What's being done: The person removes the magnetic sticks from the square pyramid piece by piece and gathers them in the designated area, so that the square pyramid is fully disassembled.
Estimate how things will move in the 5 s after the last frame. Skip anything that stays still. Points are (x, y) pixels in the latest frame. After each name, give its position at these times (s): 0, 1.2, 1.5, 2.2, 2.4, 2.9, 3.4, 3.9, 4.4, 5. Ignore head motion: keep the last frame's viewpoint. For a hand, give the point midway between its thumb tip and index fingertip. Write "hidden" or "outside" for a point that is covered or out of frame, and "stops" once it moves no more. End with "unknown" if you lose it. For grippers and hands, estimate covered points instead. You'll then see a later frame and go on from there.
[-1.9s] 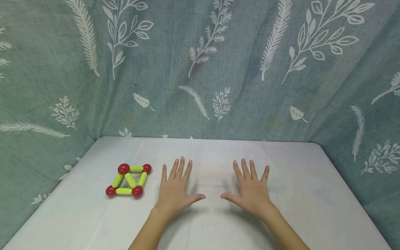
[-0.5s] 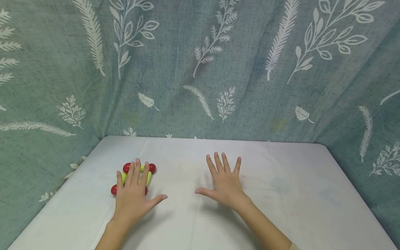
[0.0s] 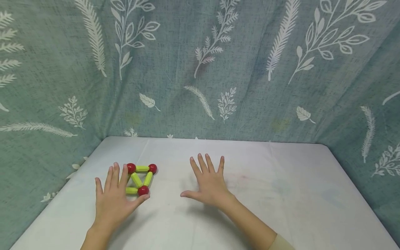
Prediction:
magnetic stick and ball frame: (137, 181) (137, 181) (137, 179) (142, 181) (144, 182) (153, 185) (163, 187) (176, 188) (191, 191) (210, 196)
red magnetic ball: (131, 168) (131, 168) (131, 168) (135, 171) (138, 172) (147, 173) (158, 175) (172, 177) (188, 179) (209, 184)
lime green magnetic stick: (136, 180) (136, 180) (136, 180) (142, 182) (145, 182) (155, 184) (165, 187) (179, 189) (195, 192) (215, 198)
lime green magnetic stick: (124, 180) (124, 180) (124, 180) (129, 182) (132, 184) (141, 186) (151, 187) (165, 188) (181, 191) (201, 196)
lime green magnetic stick: (142, 169) (142, 169) (142, 169) (146, 170) (149, 171) (158, 173) (169, 174) (182, 176) (197, 178) (218, 183)
left hand: (131, 180) (111, 184) (114, 187) (118, 192) (121, 194) (129, 196) (138, 197) (152, 198) (168, 201) (187, 206)
right hand: (179, 174) (142, 180) (137, 185) (142, 191) (146, 192) (156, 194) (165, 197) (178, 199) (194, 202) (215, 208)

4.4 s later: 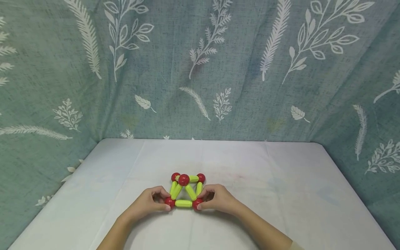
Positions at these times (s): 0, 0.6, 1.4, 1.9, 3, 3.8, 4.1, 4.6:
magnetic stick and ball frame: (186, 192) (205, 196) (223, 202) (227, 205) (228, 204) (225, 213) (223, 206) (227, 206)
red magnetic ball: (184, 180) (204, 185) (224, 191) (228, 193) (230, 191) (225, 199) (223, 192) (229, 190)
lime green magnetic stick: (191, 192) (211, 198) (232, 205) (235, 207) (237, 207) (236, 211) (234, 194) hidden
lime green magnetic stick: (177, 192) (197, 196) (216, 203) (220, 206) (218, 206) (219, 224) (233, 215) (240, 215)
lime green magnetic stick: hidden (198, 182) (216, 188) (220, 190) (222, 188) (213, 200) (213, 200) (216, 207)
lime green magnetic stick: (193, 178) (213, 183) (232, 189) (236, 191) hidden hidden (218, 186) (221, 187)
left hand: (164, 202) (183, 207) (202, 215) (205, 216) (213, 209) (207, 199) (207, 202) (209, 208)
right hand: (190, 203) (211, 209) (231, 215) (236, 209) (219, 192) (216, 198) (216, 192) (219, 190)

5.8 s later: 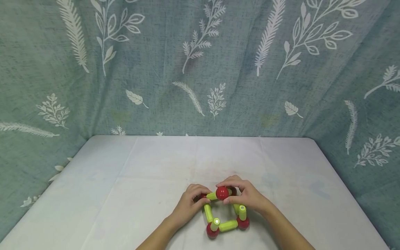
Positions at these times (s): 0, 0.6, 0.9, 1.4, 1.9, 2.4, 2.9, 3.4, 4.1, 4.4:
magnetic stick and ball frame: (223, 211) (221, 207) (221, 206) (222, 201) (220, 198) stops
red magnetic ball: (222, 193) (240, 176) (245, 176) (246, 175) (256, 162) (248, 155) (245, 150) stops
lime green magnetic stick: hidden (234, 184) (236, 183) (238, 179) (238, 177) stops
lime green magnetic stick: (242, 212) (240, 210) (239, 210) (239, 203) (236, 202) stops
lime green magnetic stick: (215, 224) (212, 221) (211, 218) (211, 210) (208, 207) (208, 206) stops
lime green magnetic stick: (212, 196) (208, 189) (208, 185) (208, 179) (207, 176) stops
left hand: (204, 197) (201, 192) (200, 188) (202, 183) (200, 180) stops
right hand: (213, 193) (228, 176) (232, 176) (235, 175) (245, 161) (238, 154) (236, 149) (239, 153) (226, 177) (227, 175)

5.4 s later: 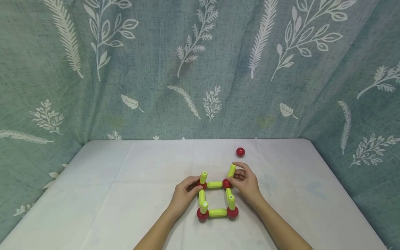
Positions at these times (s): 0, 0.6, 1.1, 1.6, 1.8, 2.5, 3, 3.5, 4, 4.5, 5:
lime green magnetic stick: (232, 171) (235, 166) (243, 165) (242, 168) stops
lime green magnetic stick: (231, 202) (232, 200) (230, 200) (227, 200) (226, 200) (226, 199) (226, 199) (229, 198) (232, 185) (243, 175) (258, 168)
right hand: (223, 170) (225, 166) (234, 165) (233, 168) (233, 170) (232, 173) (217, 200) (219, 201) (223, 185) (234, 175) (249, 168)

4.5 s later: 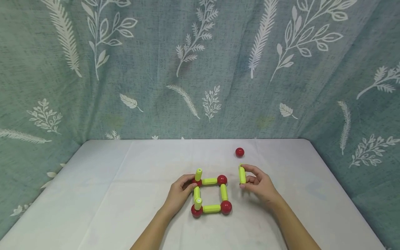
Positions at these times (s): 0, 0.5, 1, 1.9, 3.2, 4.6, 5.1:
magnetic stick and ball frame: (211, 194) (211, 195) (211, 195) (208, 184) (210, 177) (215, 183) (215, 188)
lime green magnetic stick: (242, 176) (257, 169) stops
lime green magnetic stick: (198, 203) (198, 203) (198, 204) (205, 195) (227, 181) (270, 168) (271, 169)
left hand: (190, 180) (191, 180) (190, 179) (185, 177) (192, 188) (192, 186) (191, 184)
right hand: (233, 175) (248, 169) (248, 169) (240, 168) (217, 182) (260, 168) (263, 169)

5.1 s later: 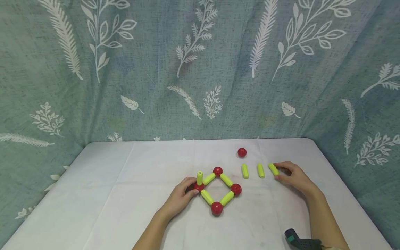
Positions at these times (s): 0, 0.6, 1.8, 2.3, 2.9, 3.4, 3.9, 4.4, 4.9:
magnetic stick and ball frame: (217, 189) (219, 191) (219, 192) (220, 197) (221, 201) stops
lime green magnetic stick: (199, 178) (201, 180) (201, 180) (203, 182) (204, 185) (206, 186) (208, 187) (226, 169) (239, 164)
left hand: (193, 185) (195, 186) (196, 188) (196, 190) (198, 193) stops
right hand: (266, 169) (263, 174) (266, 172) (256, 165) (226, 167) (200, 183) (198, 186) (217, 167) (229, 160)

